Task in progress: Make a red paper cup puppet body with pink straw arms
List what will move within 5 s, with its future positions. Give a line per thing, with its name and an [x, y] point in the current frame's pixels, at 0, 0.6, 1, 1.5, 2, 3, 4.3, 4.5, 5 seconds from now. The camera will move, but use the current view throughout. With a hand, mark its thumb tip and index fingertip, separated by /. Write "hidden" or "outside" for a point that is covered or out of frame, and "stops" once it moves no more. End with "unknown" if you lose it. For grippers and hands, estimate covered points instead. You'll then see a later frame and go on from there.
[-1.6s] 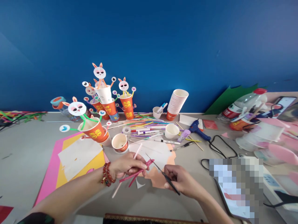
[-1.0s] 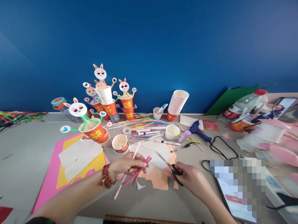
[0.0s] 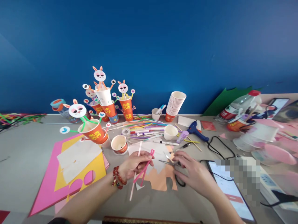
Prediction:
left hand: [152, 157]/[151, 160] [150, 154]/[150, 163] [144, 150]/[149, 153] [148, 153]/[152, 154] [149, 155]/[152, 160] [150, 157]/[155, 170] [152, 158]/[156, 169] [152, 158]/[156, 168] [151, 157]/[154, 164]
right hand: [177, 170]/[173, 164] [150, 167]/[150, 171] [144, 162]/[147, 165] [144, 162]/[146, 166] [151, 155]/[152, 156] [149, 154]/[149, 157] [149, 155]/[149, 160] stops

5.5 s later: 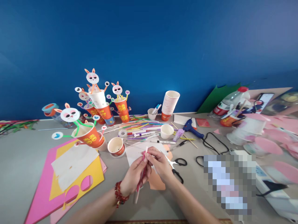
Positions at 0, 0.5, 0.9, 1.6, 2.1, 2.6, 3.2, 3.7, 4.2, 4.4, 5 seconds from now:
bundle of pink straws: [142, 174] [141, 174] [139, 171] [140, 171] [130, 164] [133, 167] [136, 169] [135, 166] [133, 171] [133, 169] [129, 161]
roll of clear tape: [122, 133] [122, 133] [122, 133] [122, 130] [145, 151] [145, 162] [148, 169] [148, 165] [146, 164] [152, 164] [151, 162]
left hand: [147, 157]/[150, 164] [146, 156]/[151, 162] [143, 154]/[146, 164] [143, 158]/[146, 167] [130, 151]/[135, 155] [139, 159]/[147, 160] [144, 163]/[148, 172] [141, 157]/[146, 166] [141, 155]/[143, 163] [145, 156]/[148, 163] [149, 150]/[147, 161]
right hand: [145, 153]/[144, 159] [146, 154]/[144, 159] [148, 149]/[144, 154] [123, 134]/[122, 130] [152, 159]/[150, 154] [152, 171]/[148, 163] [155, 166]/[150, 166] [157, 160]/[156, 164] [161, 161]/[161, 165] [159, 159]/[158, 163] [152, 153]/[151, 157]

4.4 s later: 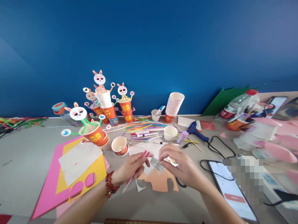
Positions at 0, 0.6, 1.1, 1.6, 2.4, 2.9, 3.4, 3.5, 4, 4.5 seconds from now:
bundle of pink straws: [136, 169] [132, 160] [135, 153] [135, 153] [136, 153] [136, 156] [137, 157] [137, 157] [140, 155] [141, 155]
roll of clear tape: [156, 164] [154, 162] [153, 157] [154, 156] [156, 157] [158, 158] [158, 160] [158, 159] [158, 160] [156, 158]
left hand: [148, 156]/[151, 163] [153, 150]/[150, 161] [154, 147]/[150, 157] [153, 148]/[150, 157] [156, 149]/[152, 160] [157, 151]/[154, 163] [157, 152]/[155, 165] [157, 152]/[155, 165] [154, 152]/[153, 162] [151, 152]/[152, 162]
right hand: [162, 160]/[162, 163] [155, 153]/[155, 157] [153, 146]/[153, 148] [153, 145]/[154, 146] [154, 143]/[155, 145] [154, 143]/[154, 144] [161, 148]/[155, 148] [159, 149]/[155, 149] [157, 145]/[157, 148] [158, 154]/[157, 149]

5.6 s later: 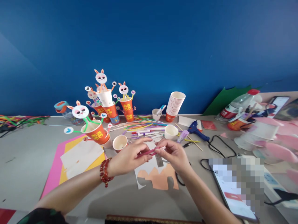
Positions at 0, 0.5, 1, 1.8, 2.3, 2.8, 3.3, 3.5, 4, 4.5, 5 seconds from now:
bundle of pink straws: [143, 154] [142, 159] [143, 152] [142, 191] [143, 198] [142, 188] [148, 187] [150, 189] [148, 187] [143, 182] [143, 179]
roll of clear tape: [159, 160] [159, 163] [161, 158] [163, 176] [160, 172] [157, 168] [158, 171] [158, 172] [151, 161] [150, 157] [151, 154]
left hand: [152, 155]/[150, 159] [153, 161]/[151, 164] [154, 179]/[156, 185] [153, 173]/[157, 196] [150, 183]/[154, 196] [154, 177]/[154, 184] [159, 181]/[156, 186] [162, 184]/[157, 190] [160, 182]/[154, 186] [158, 173]/[153, 179] [156, 168]/[153, 177]
right hand: [156, 149]/[158, 151] [155, 152]/[157, 153] [158, 148]/[160, 150] [159, 184]/[160, 180] [163, 193]/[160, 189] [172, 192]/[155, 164] [158, 162]/[165, 176] [152, 166]/[164, 175] [151, 162]/[156, 165] [151, 159]/[155, 162] [150, 156]/[156, 160]

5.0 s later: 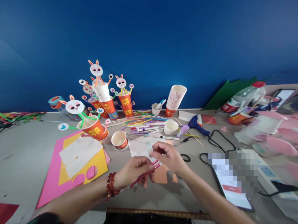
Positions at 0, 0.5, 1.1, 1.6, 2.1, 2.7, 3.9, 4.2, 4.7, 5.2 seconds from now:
bundle of pink straws: [142, 175] [142, 175] [142, 176] [141, 176] [139, 173] [138, 162] stops
roll of clear tape: [150, 149] [151, 149] [152, 149] [150, 150] [148, 153] [150, 166] [155, 165] [155, 166] stops
left hand: [155, 164]/[152, 172] [155, 163]/[152, 171] [156, 163]/[153, 171] [156, 162]/[152, 171] [153, 158]/[151, 166] [148, 155]/[150, 160] [148, 151]/[149, 158] [148, 152]/[149, 158] [147, 152]/[149, 160] [147, 152]/[149, 161]
right hand: [149, 152]/[155, 155] [151, 153]/[154, 154] [153, 152]/[156, 155] [152, 153]/[155, 156] [152, 159]/[151, 158] [159, 174]/[152, 170] [158, 176]/[160, 171] [158, 177]/[160, 175] [159, 176]/[160, 172] [157, 173]/[163, 176]

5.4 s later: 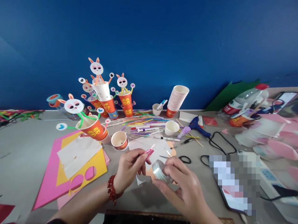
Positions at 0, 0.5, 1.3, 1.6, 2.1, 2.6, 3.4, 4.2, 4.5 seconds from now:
bundle of pink straws: [139, 162] [140, 164] [141, 166] [141, 165] [141, 165] [142, 168] [144, 169] [146, 167] [145, 169]
roll of clear tape: [160, 172] [161, 169] [161, 166] [162, 165] [162, 165] [161, 164] [163, 171] [165, 175] [167, 176]
left hand: [147, 153]/[150, 163] [148, 153]/[151, 163] [148, 153]/[151, 165] [148, 153]/[151, 165] [148, 153]/[150, 164] [147, 154]/[149, 162] [152, 162]/[152, 173] [157, 166]/[154, 173] [157, 167]/[153, 174]
right hand: [158, 177]/[166, 182] [157, 176]/[166, 179] [159, 172]/[166, 175] [159, 171]/[167, 175] [159, 170]/[167, 174] [159, 170]/[167, 173] [156, 161]/[157, 162] [152, 162]/[160, 166] [154, 162]/[159, 167]

